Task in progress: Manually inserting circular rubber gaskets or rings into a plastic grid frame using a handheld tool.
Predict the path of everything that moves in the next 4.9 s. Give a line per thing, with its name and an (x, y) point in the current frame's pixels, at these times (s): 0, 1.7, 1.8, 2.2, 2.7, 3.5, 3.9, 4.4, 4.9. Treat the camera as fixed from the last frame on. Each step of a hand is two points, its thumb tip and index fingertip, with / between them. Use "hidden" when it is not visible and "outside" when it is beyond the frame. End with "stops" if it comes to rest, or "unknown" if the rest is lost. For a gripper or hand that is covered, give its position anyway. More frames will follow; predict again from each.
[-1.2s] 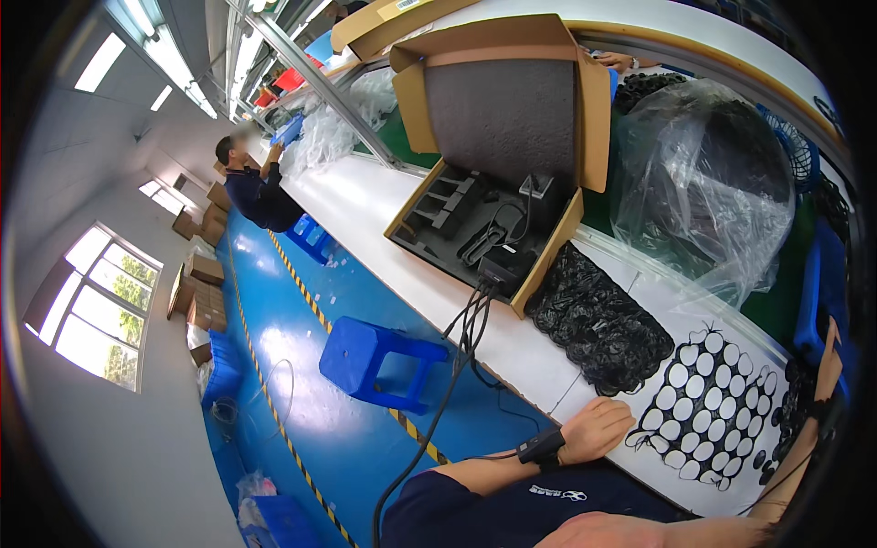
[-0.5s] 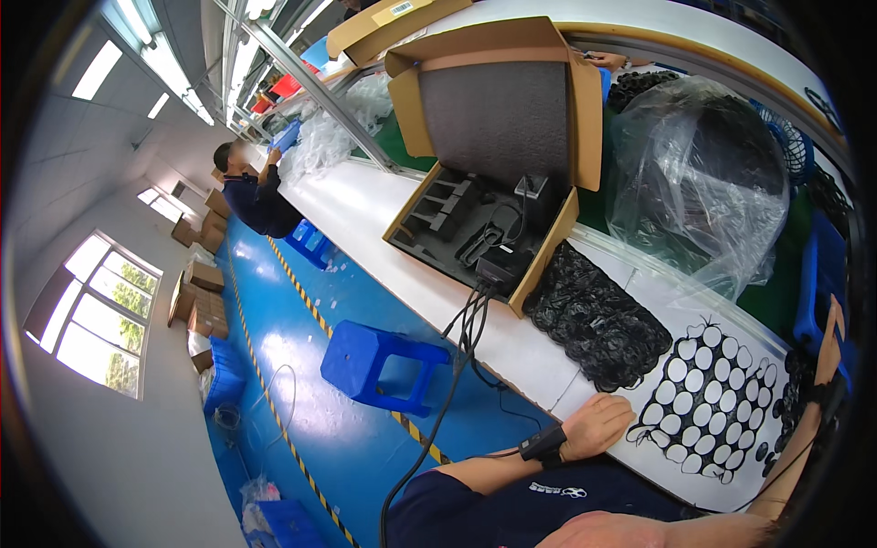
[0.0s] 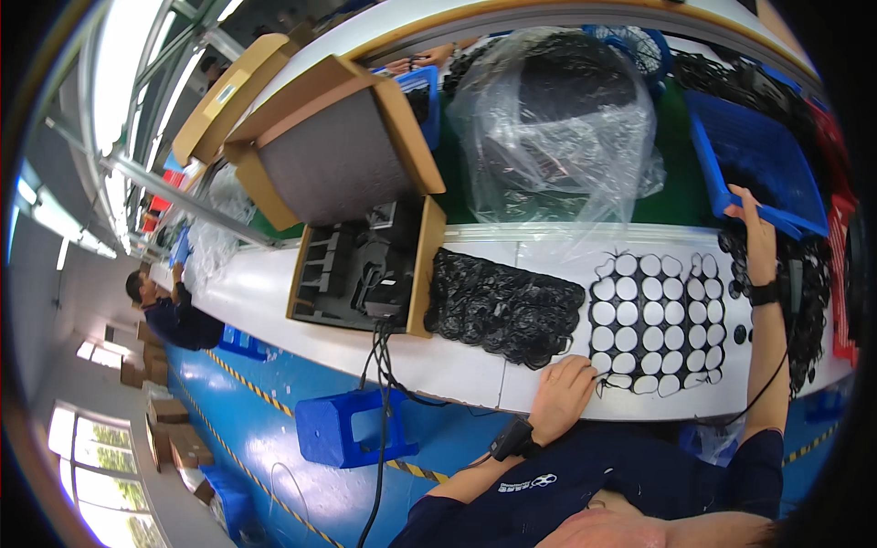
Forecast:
black lattice with empty round holes: (658, 325) (660, 317) (676, 310) (772, 318) hidden (824, 292) (804, 298) (807, 308) hidden
blue flat hand tool: hidden (654, 378) (703, 366) (843, 345) hidden hidden (832, 289) hidden (767, 308)
left hand: (597, 390)/(598, 371) (584, 374)/(587, 365) stops
right hand: (746, 196)/(731, 190) (626, 386)/(612, 376) (664, 372)/(647, 360) (846, 322)/(828, 286) unknown

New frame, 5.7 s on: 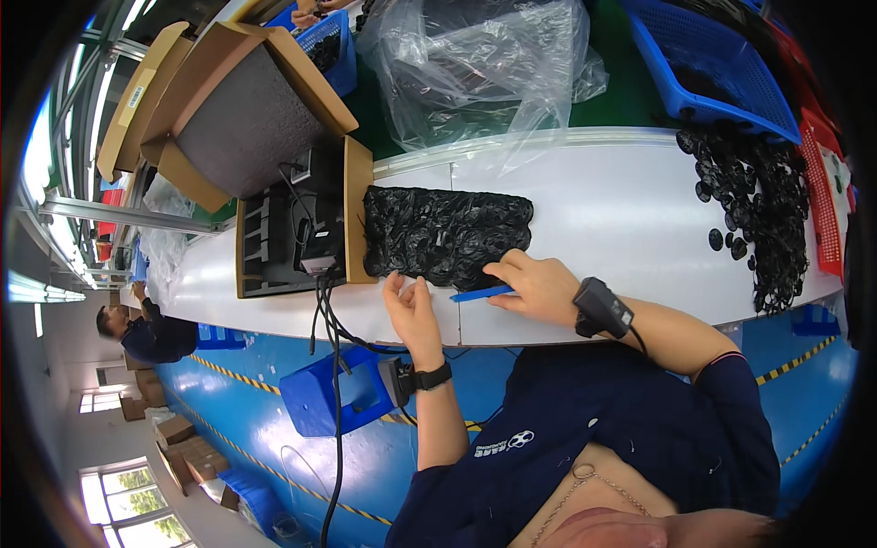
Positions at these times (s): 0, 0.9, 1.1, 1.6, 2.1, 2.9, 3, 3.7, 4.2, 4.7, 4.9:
blue flat hand tool: (482, 293) (486, 208) (494, 207) (568, 201) (537, 148) (520, 224) (533, 205) (545, 174) (528, 162) stops
stack of black circle-patterned rubber sheets: (447, 237) (433, 234) (419, 239) (400, 314) (451, 231) (440, 232) (441, 232) (445, 226) (437, 229) stops
left hand: (419, 279)/(398, 271) (401, 245)/(396, 230) (391, 252)/(387, 239) (344, 310)/(337, 295) (417, 210)/(402, 194) (471, 245)/(462, 238) (482, 254)/(479, 249) (509, 221)/(503, 210) (511, 187)/(503, 184) stops
right hand: (497, 303)/(490, 272) (482, 236)/(484, 230) (483, 242)/(481, 239) (508, 281)/(492, 280) (533, 165)/(536, 166) (528, 236)/(530, 234) (534, 224)/(534, 221) (532, 202)/(533, 203) (522, 186)/(524, 189) stops

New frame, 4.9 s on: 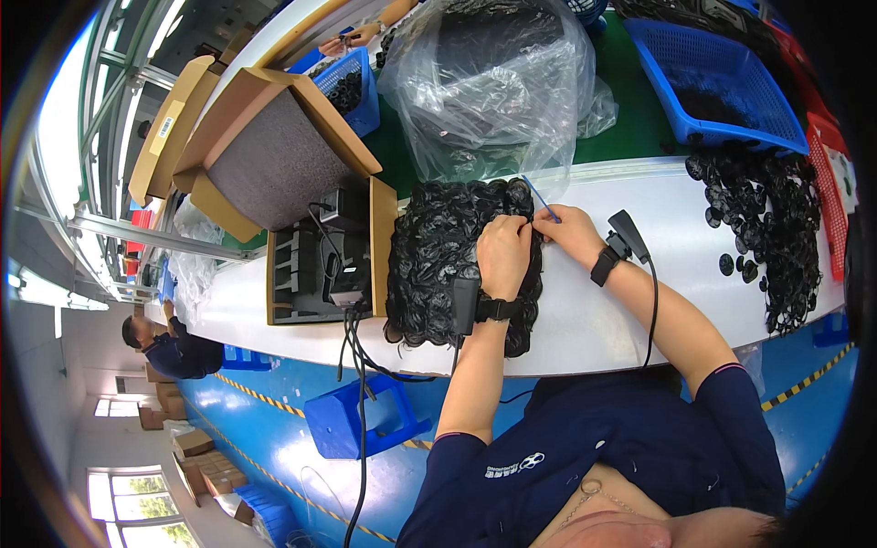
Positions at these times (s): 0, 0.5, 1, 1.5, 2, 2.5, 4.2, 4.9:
blue flat hand tool: (541, 200) (542, 199) (538, 201) (540, 198) (539, 198) (487, 199) (516, 173) (532, 172)
stack of black circle-patterned rubber sheets: (456, 264) (455, 264) (459, 264) (461, 264) (470, 275) (468, 280) (464, 254) (480, 246)
single black circle-patterned rubber sheet: hidden hidden hidden hidden (465, 214) (450, 208) (357, 254) (239, 351)
left hand: (526, 225)/(522, 223) (523, 225)/(520, 222) (521, 224)/(517, 221) (492, 218)/(495, 216) (445, 224)/(448, 221) (459, 228)/(464, 224) (221, 314)/(225, 288) (140, 424)/(129, 377)
right hand: (536, 222)/(536, 224) (534, 224)/(535, 222) (534, 225)/(535, 225) (535, 222)/(536, 223) (533, 223)/(534, 224) (479, 217)/(489, 199) (531, 187)/(535, 182) (543, 185)/(546, 177)

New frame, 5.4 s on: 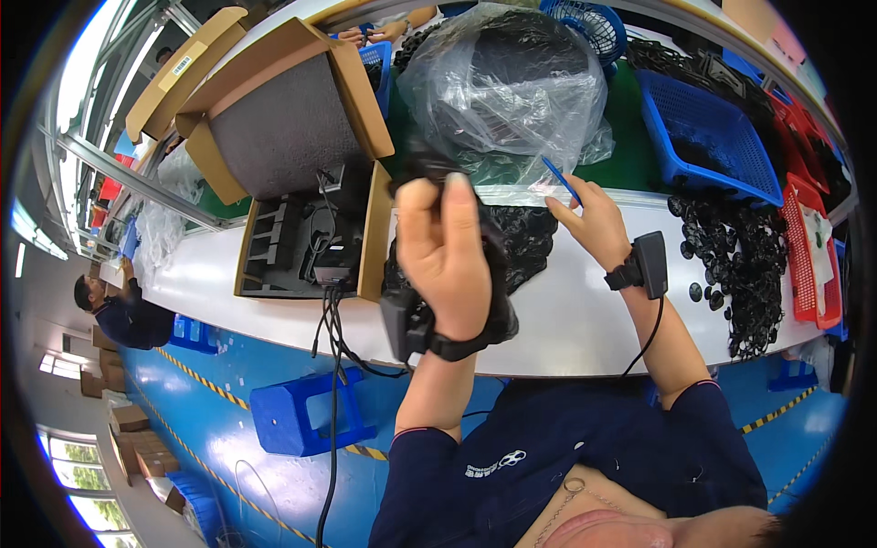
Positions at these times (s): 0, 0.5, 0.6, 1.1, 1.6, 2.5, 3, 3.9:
blue flat hand tool: (562, 181) (553, 200) (551, 203) (563, 189) (562, 193) (622, 178) (639, 224) (682, 191)
single black circle-patterned rubber sheet: (459, 233) (521, 214) (518, 216) (532, 218) (525, 212) (474, 205) (482, 210) (496, 213)
left hand: (451, 185)/(448, 180) (528, 249)/(531, 224) (519, 247)/(523, 221) (519, 217)/(527, 197) (513, 226)/(501, 216) (310, 251)/(319, 235) (291, 252)/(297, 231) (278, 254)/(289, 233)
right hand: (549, 205)/(562, 179) (538, 228)/(526, 222) (534, 232)/(524, 219) (544, 202)/(530, 214) (544, 201)/(536, 227) (605, 177)/(576, 180) (645, 172)/(617, 178) (674, 177)/(650, 177)

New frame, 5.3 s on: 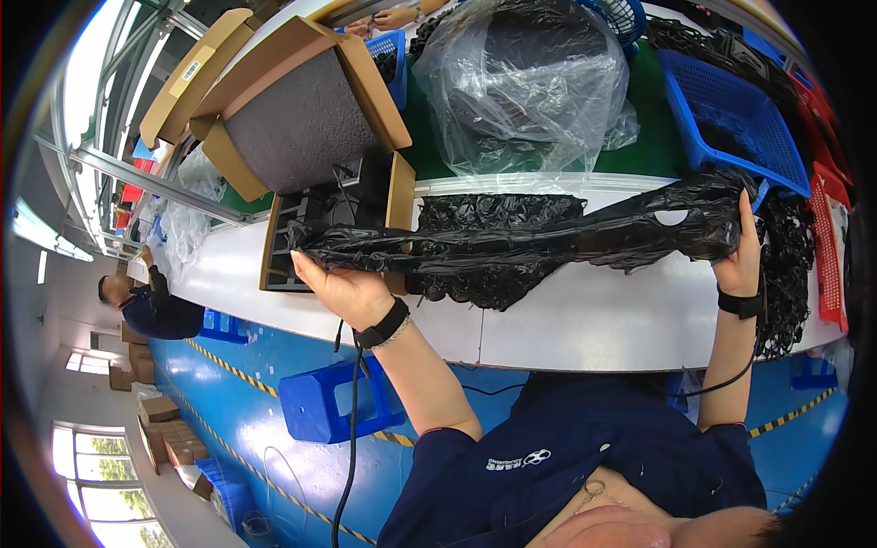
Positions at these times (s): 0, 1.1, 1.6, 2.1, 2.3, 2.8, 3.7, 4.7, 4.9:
blue flat hand tool: (759, 196) (772, 214) (777, 215) (763, 197) (768, 183) (798, 200) (741, 230) (687, 332) (688, 325)
stack of black circle-patterned rubber sheets: (488, 271) (508, 247) (496, 244) (455, 232) stops
single black circle-patterned rubber sheet: (534, 241) (688, 241) (693, 248) (706, 245) (690, 245) (690, 216) (643, 286) (621, 259) (620, 264)
left hand: (292, 254)/(300, 234) (461, 190)/(451, 174) (436, 205)/(428, 203) (610, 217)/(596, 151) (644, 211)/(662, 191) (588, 191)/(587, 176) (585, 202)/(585, 199) (627, 308)/(631, 299) (661, 352)/(668, 334)
right hand: (741, 194)/(721, 188) (756, 216)/(738, 204) (753, 220)/(734, 208) (735, 216)/(710, 207) (737, 201)/(707, 193) (774, 199)/(747, 189) (716, 236)/(711, 238) (678, 344)/(686, 335) (685, 333)/(690, 330)

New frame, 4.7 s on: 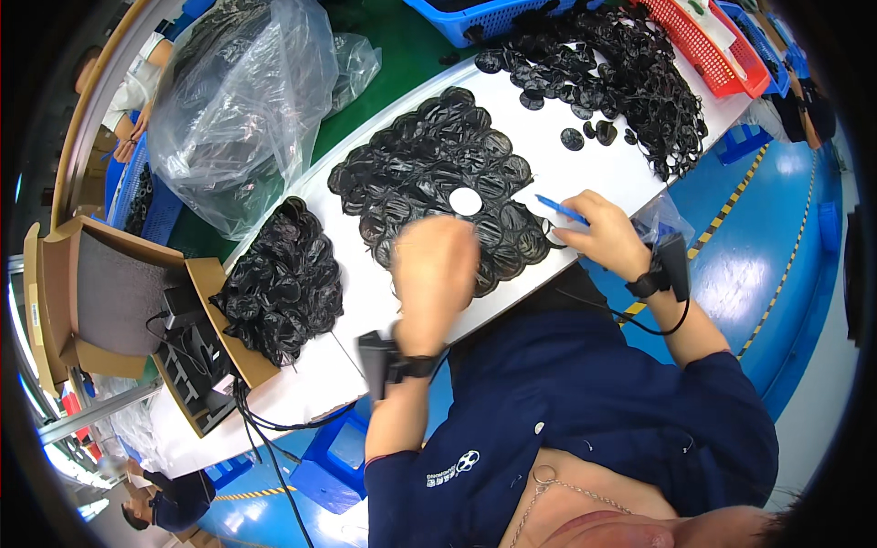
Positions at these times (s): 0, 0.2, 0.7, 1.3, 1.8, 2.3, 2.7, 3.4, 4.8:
blue flat hand tool: (563, 211) (558, 205) (575, 182) (519, 209) (526, 204) (562, 165) (572, 164) (544, 170) hidden
left hand: (469, 241)/(466, 230) (542, 255)/(536, 234) (529, 247)/(528, 241) (539, 257)/(540, 246) (546, 263)/(550, 249) (556, 266)/(562, 241) (519, 260)/(530, 239) (402, 287)/(396, 269) (322, 205)/(320, 200)
right hand: (560, 230)/(565, 213) (559, 216)/(565, 207) (555, 207)/(547, 207) (541, 215)/(546, 206) (548, 212)/(556, 202) (564, 184)/(557, 178) (571, 179)/(565, 169) (547, 178)/(542, 167) unknown

